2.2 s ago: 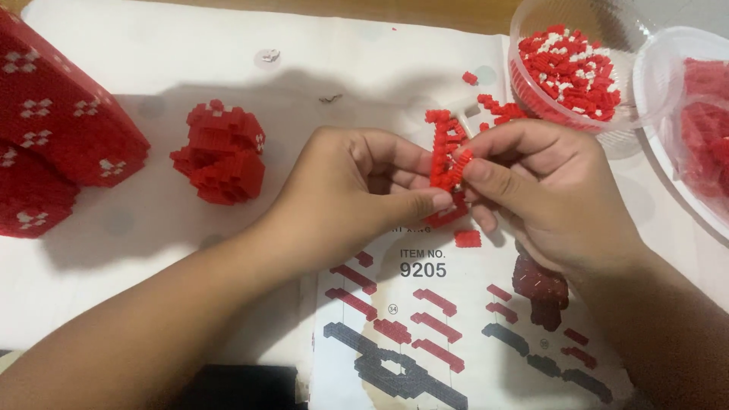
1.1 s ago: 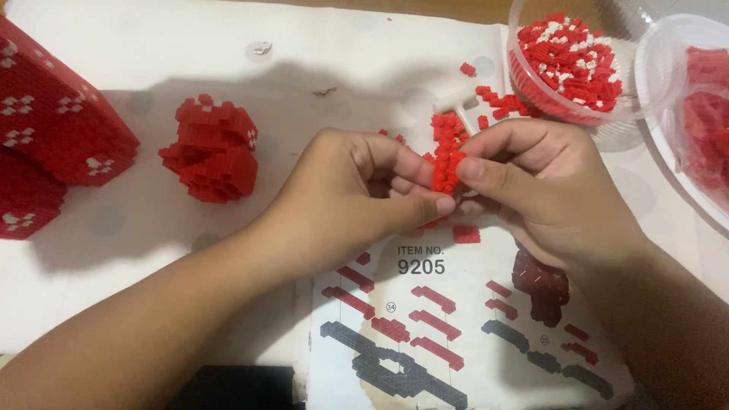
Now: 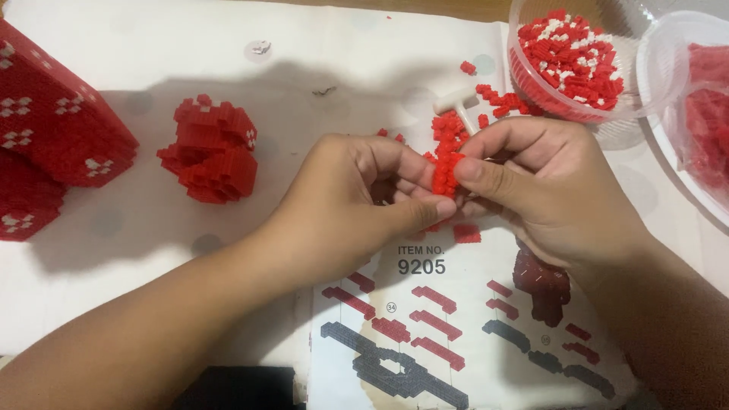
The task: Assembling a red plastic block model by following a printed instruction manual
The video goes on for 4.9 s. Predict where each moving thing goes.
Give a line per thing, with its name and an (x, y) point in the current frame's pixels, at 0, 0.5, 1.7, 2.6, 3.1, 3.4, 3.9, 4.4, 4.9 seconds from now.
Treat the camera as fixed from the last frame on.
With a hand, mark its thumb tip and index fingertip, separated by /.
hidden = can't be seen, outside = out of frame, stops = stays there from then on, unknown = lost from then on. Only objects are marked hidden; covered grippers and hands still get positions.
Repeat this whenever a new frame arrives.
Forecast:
long red block strip: (445, 170) (446, 171) (451, 178) (451, 177) (456, 178) (457, 179) (457, 178) (456, 170) (457, 187)
left hand: (452, 209)/(442, 201) (457, 209)/(437, 206) (457, 212)/(449, 208) (453, 217)/(447, 201) (454, 215)/(451, 192) (454, 213)/(454, 192) (455, 207)/(452, 194) (449, 202)/(444, 201) (453, 212)/(464, 202)
right hand: (460, 170)/(463, 164) (459, 170)/(462, 167) (461, 180)/(469, 174) (459, 187)/(474, 175) (465, 184)/(475, 173) (469, 179)/(473, 174) (466, 178)/(473, 176) (474, 164)/(478, 160) (469, 174)/(467, 169)

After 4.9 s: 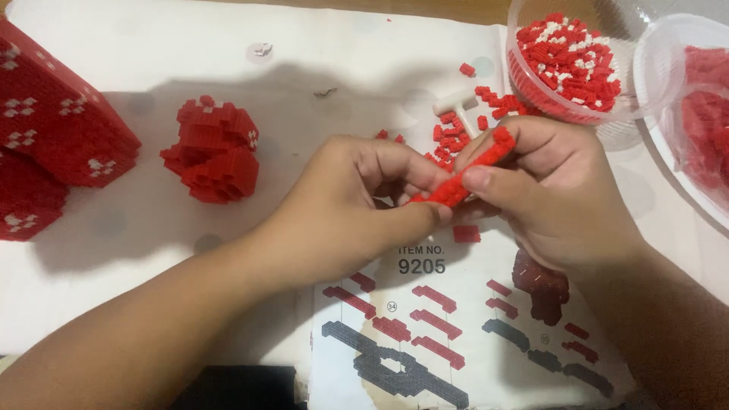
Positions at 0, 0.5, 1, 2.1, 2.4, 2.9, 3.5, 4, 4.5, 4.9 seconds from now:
long red block strip: (456, 187) (455, 186) (456, 187) (452, 224) (451, 236) (446, 235) (359, 115) (372, 136) (384, 229) (392, 239)
red open-frame block assembly: hidden hidden hidden hidden hidden hidden (434, 201) (436, 198) (474, 140) (462, 155)
left hand: (452, 211)/(463, 201) (453, 213)/(464, 196) (452, 211)/(465, 197) (471, 240)/(483, 205) (477, 254)/(479, 215) (478, 251)/(476, 219) (366, 96)/(372, 118) (383, 118)/(380, 132) (395, 170)/(350, 212) (417, 142)/(425, 165)
right hand: (468, 174)/(465, 170) (463, 171)/(470, 178) (459, 172)/(474, 176) (502, 243)/(515, 197) (493, 258)/(515, 212) (503, 259)/(513, 211) (449, 173)/(444, 154) (447, 180)/(448, 170) (490, 165)/(524, 134) (507, 191)/(520, 120)

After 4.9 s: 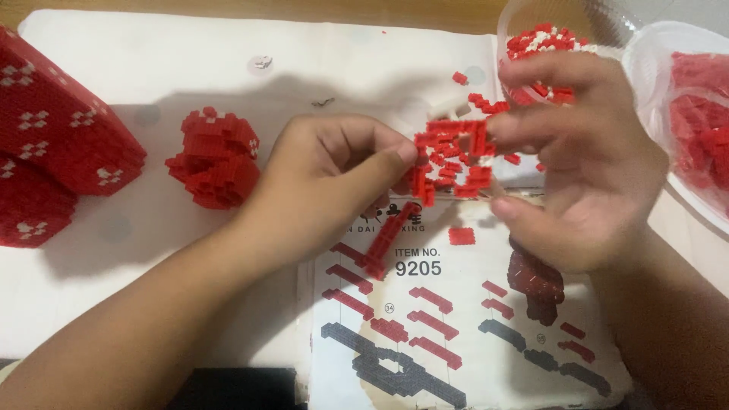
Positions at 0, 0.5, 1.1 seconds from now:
red open-frame block assembly: (452, 161) (460, 156) (444, 193)
left hand: (410, 148)/(418, 171) (436, 183)/(434, 183) (432, 181)/(435, 187)
right hand: (495, 194)/(506, 127) (474, 150)/(462, 154) (454, 174)/(451, 173)

